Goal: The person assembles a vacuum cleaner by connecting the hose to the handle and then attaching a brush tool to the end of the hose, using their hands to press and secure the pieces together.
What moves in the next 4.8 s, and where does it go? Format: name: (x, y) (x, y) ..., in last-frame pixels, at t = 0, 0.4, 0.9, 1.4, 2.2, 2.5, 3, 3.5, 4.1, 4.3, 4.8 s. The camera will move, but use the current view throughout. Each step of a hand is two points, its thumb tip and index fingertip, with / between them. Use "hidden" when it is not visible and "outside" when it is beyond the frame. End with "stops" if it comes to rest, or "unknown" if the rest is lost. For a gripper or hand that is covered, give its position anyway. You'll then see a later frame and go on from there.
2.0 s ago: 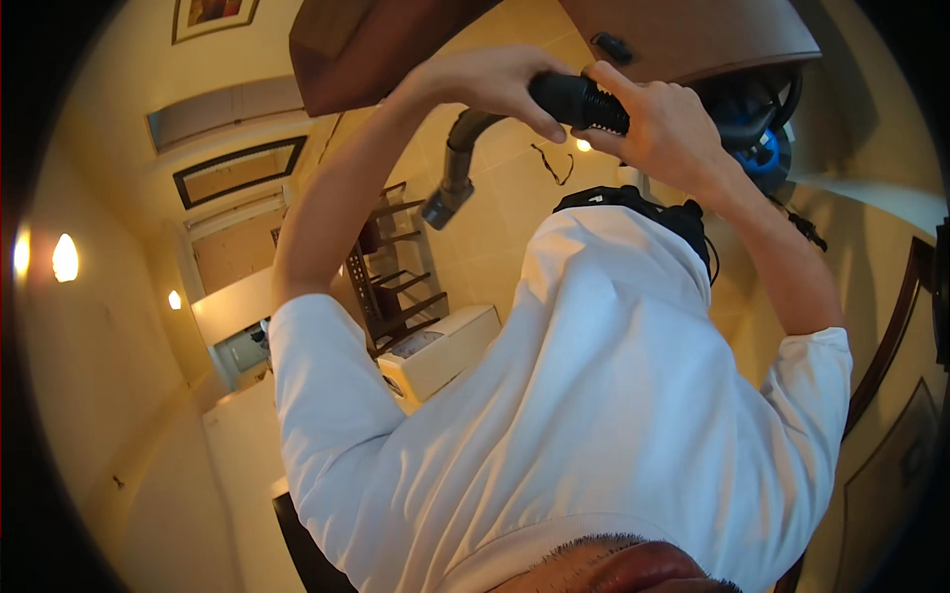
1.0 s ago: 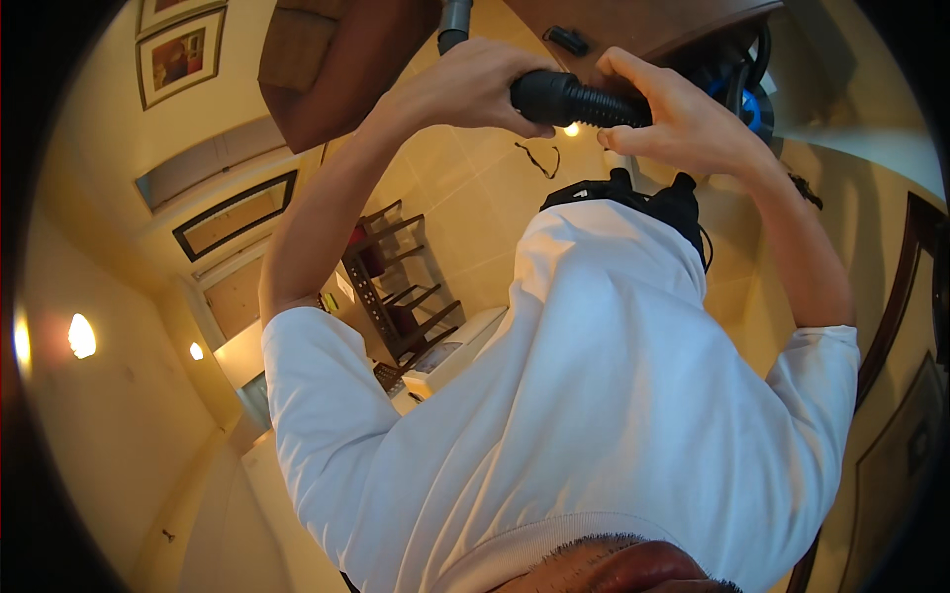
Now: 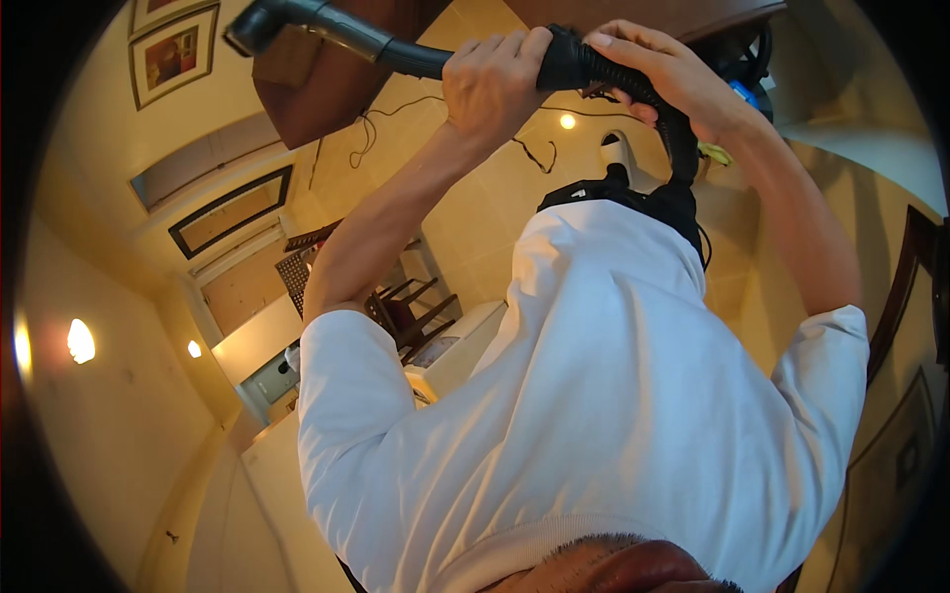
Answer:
curved vacuum handle with brush head: (423, 61) (404, 52) (392, 99) (420, 61) (457, 96) (467, 45) (488, 43) (485, 55) (463, 115) (450, 106) (415, 60)
black ribbed vacuum hose: (635, 83) (611, 98) (629, 106) (666, 83) (645, 54) (662, 59) (628, 70) (625, 76) (612, 92) (603, 64) (586, 118)
left hand: (552, 72)/(540, 46) (552, 111)/(550, 56) (549, 133)/(547, 83) (571, 30)/(575, 13) (574, 95)/(572, 60) (565, 41)/(577, 2) (574, 90)/(567, 54) (566, 92)/(558, 86) (576, 40)/(554, 95) (562, 58)/(564, 37) (521, 115)/(539, 88)
right hand: (593, 44)/(595, 79) (566, 127)/(587, 99) (601, 124)/(613, 86) (629, 33)/(615, 72) (632, 67)/(630, 17) (623, 22)/(627, 38) (611, 42)/(623, 59) (614, 102)/(617, 57) (577, 114)/(580, 44) (565, 85)/(576, 30) (559, 134)/(565, 88)

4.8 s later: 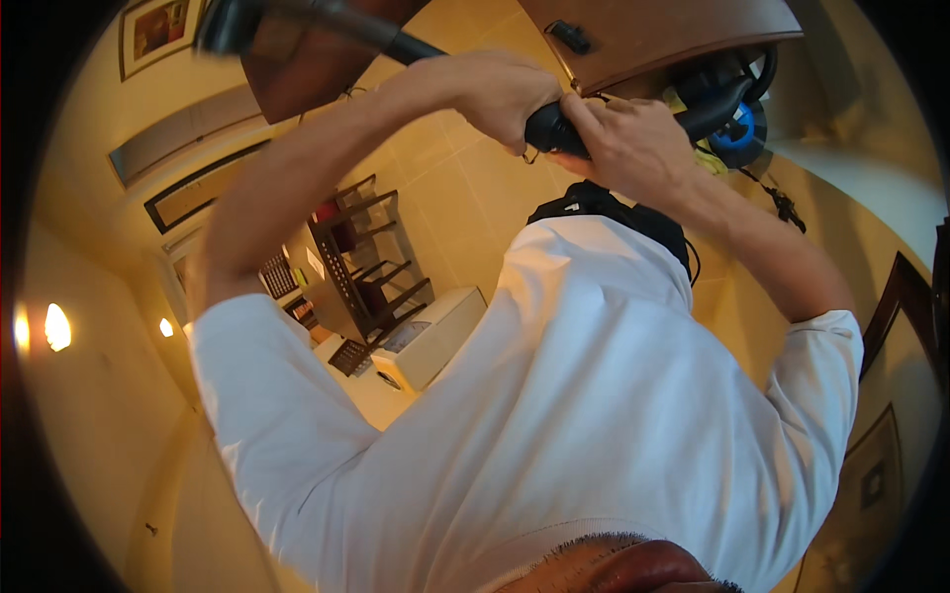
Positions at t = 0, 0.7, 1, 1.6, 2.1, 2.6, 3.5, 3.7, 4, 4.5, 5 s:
curved vacuum handle with brush head: (419, 52) (468, 29) (468, 106) (443, 126) (429, 56) (463, 118) (483, 56) (448, 31) (430, 81) (487, 88) (465, 28)
black ribbed vacuum hose: (594, 133) (599, 114) (582, 127) (589, 122) (588, 106) (576, 136) (613, 121) (619, 87) (599, 107) (643, 78) (642, 111)
left hand: (524, 122)/(547, 95) (546, 96)/(584, 46) (520, 150)/(577, 96) (519, 133)/(564, 100) (540, 100)/(571, 39) (510, 160)/(570, 123) (562, 120)/(568, 91) (561, 70)/(569, 48) (547, 121)/(551, 85) (581, 70)/(571, 42) (556, 96)/(576, 62)
right hand: (563, 147)/(575, 100) (564, 130)/(592, 85) (552, 142)/(564, 93) (558, 140)/(567, 94) (553, 118)/(572, 90) (554, 150)/(557, 102) (579, 143)/(598, 119) (572, 108)/(588, 100) (576, 125)/(591, 95) (592, 107)/(608, 91) (606, 150)/(603, 98)

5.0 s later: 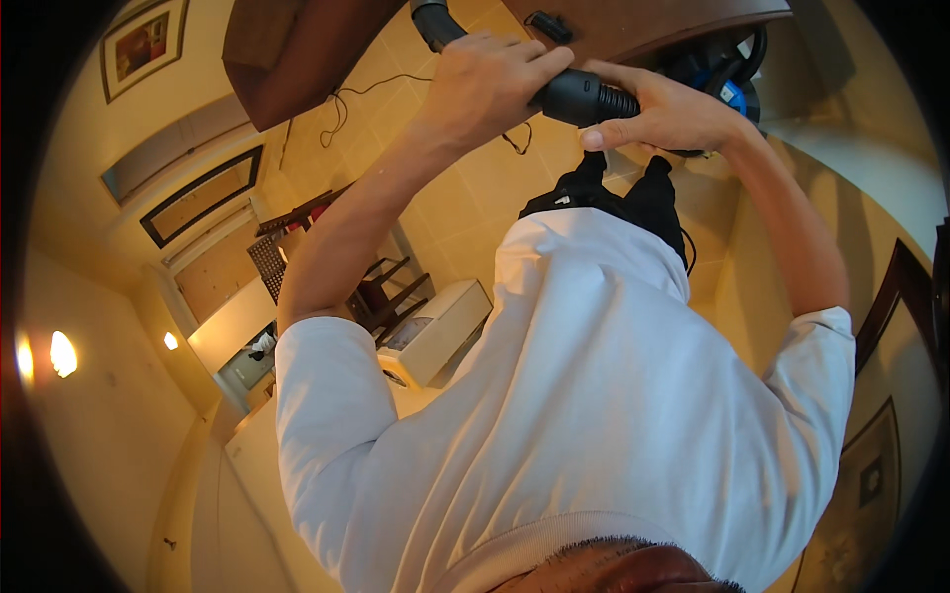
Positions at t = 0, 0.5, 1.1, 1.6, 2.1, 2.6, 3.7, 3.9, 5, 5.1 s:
curved vacuum handle with brush head: (445, 34) (435, 119) (444, 134) (455, 155) (476, 147) (489, 122) (497, 138) (490, 143) (512, 161) (513, 162)
black ribbed vacuum hose: (623, 105) (610, 134) (610, 153) (575, 151) (608, 156) (627, 137) (634, 134) (630, 128) (642, 135) (643, 136)
small black strap: (549, 27) (549, 27) hidden hidden hidden hidden (589, 82) (587, 123) (595, 152) (599, 150)
left hand: (539, 95)/(556, 60) (547, 168)/(525, 110) (546, 180)/(534, 132) (536, 186)/(525, 150) (556, 187)/(550, 150) (573, 169)/(571, 126) (588, 172)/(574, 126) (584, 170)/(568, 124) (582, 142)/(588, 137) (584, 137)/(587, 142)
right hand: (589, 146)/(585, 93) (594, 156)/(592, 116) (586, 176)/(585, 141) (581, 161)/(587, 122) (725, 129)/(728, 127) (589, 93)/(608, 81) (590, 90)/(595, 91) (593, 127)/(592, 134) (607, 162)/(600, 172) (606, 162)/(599, 172)

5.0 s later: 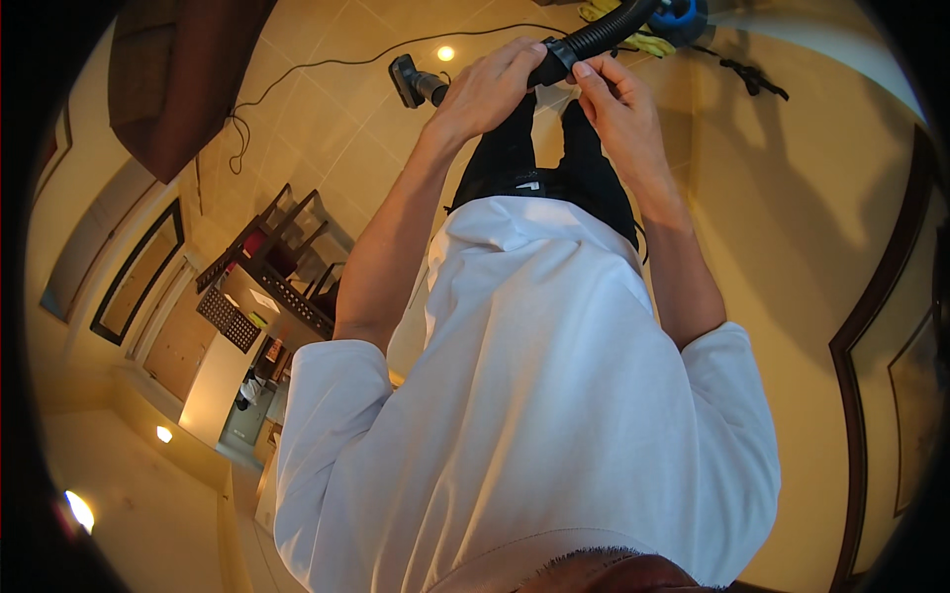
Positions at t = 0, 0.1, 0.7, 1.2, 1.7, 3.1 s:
curved vacuum handle with brush head: (450, 98) (450, 98) (456, 93) (459, 98) (452, 107) (476, 141)
black ribbed vacuum hose: (609, 30) (609, 31) (611, 35) (603, 46) (602, 48) (622, 67)
small black strap: (563, 55) (562, 54) (570, 66) (553, 71) (552, 72) (592, 94)
left hand: (537, 49)/(537, 48) (538, 44)/(536, 55) (552, 38)/(549, 60) (544, 46)/(527, 62) (547, 51)/(527, 73) (580, 84)/(575, 88)
right hand: (579, 65)/(570, 80) (578, 66)/(569, 81) (585, 85)/(579, 102) (558, 89)/(549, 91) (545, 66)/(533, 51) (519, 63)/(567, 69)

